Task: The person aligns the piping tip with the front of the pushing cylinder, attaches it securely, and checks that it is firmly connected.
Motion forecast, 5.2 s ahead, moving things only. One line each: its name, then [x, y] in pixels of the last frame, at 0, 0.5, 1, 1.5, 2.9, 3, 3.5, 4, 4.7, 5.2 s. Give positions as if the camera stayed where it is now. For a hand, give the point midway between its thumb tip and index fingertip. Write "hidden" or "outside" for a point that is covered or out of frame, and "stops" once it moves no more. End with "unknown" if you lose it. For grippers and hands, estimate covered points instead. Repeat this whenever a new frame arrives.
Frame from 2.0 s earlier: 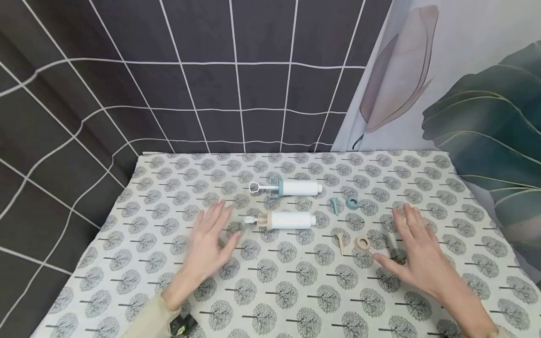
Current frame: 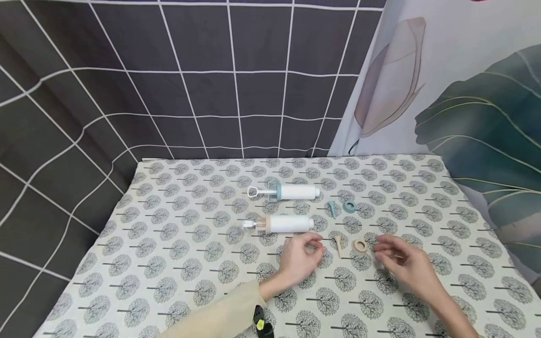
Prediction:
left hand: [328, 245] [337, 244] [340, 242] [343, 239] [345, 241] [345, 241] [345, 243] [343, 244] stops
right hand: [381, 250] [378, 249] [378, 251] [374, 250] [366, 249] [366, 249] [364, 249] [369, 250] stops

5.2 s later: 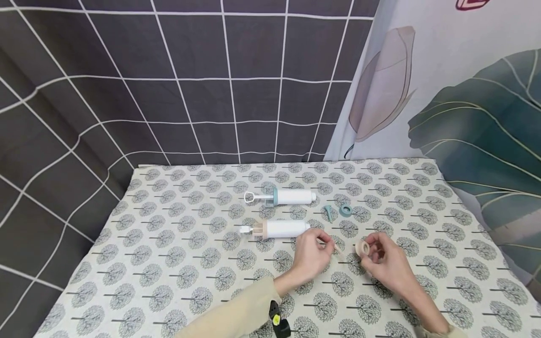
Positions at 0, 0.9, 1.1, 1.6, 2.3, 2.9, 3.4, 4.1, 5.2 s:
beige piping tip: [336, 248] [339, 239] [339, 239] [340, 240] [340, 243] [350, 249] stops
beige screw ring: [363, 248] [358, 244] [355, 243] [352, 244] [347, 244] [344, 246] stops
left hand: [337, 246] [335, 239] [335, 239] [336, 240] [339, 244] [344, 249] [344, 251] [342, 251] [299, 223]
right hand: [369, 253] [363, 250] [361, 250] [357, 250] [353, 249] stops

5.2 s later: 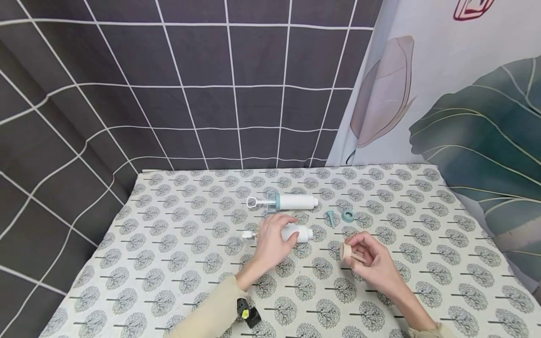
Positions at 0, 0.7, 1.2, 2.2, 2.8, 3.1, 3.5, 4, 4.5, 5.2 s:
beige piping tip: [355, 256] [356, 256] [355, 256] [352, 253] [347, 251] [344, 251] [340, 251] [338, 251] stops
beige screw ring: [346, 252] [345, 251] [345, 251] [342, 249] [337, 248] [334, 248] [330, 248] [327, 249] stops
white piping cylinder with beige collar: [283, 234] [284, 234] [284, 234] [282, 235] [291, 243] stops
left hand: [301, 227] [295, 229] [293, 234] [291, 238] [300, 246] stops
right hand: [352, 256] [351, 256] [351, 256] [349, 254] [342, 252] [340, 252] [335, 252] [331, 253] stops

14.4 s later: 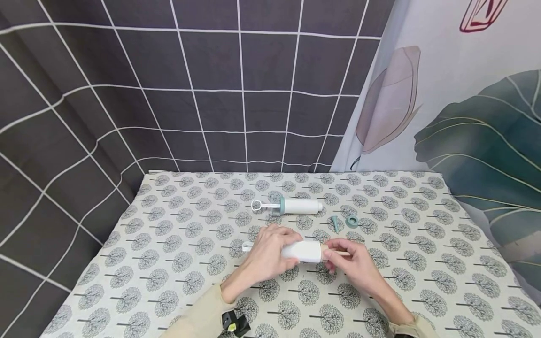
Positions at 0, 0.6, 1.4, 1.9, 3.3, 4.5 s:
beige piping tip: [337, 253] [335, 251] [335, 253] [334, 252] [312, 247] [308, 251]
beige screw ring: [325, 251] [324, 251] [324, 251] [323, 252] [302, 247] [298, 250]
white piping cylinder with beige collar: [292, 250] [291, 250] [291, 250] [290, 251] [274, 246] [269, 250]
left hand: [302, 253] [302, 252] [302, 254] [301, 253] [284, 247] [287, 240]
right hand: [327, 254] [328, 253] [326, 251] [326, 256] [341, 247] [350, 246]

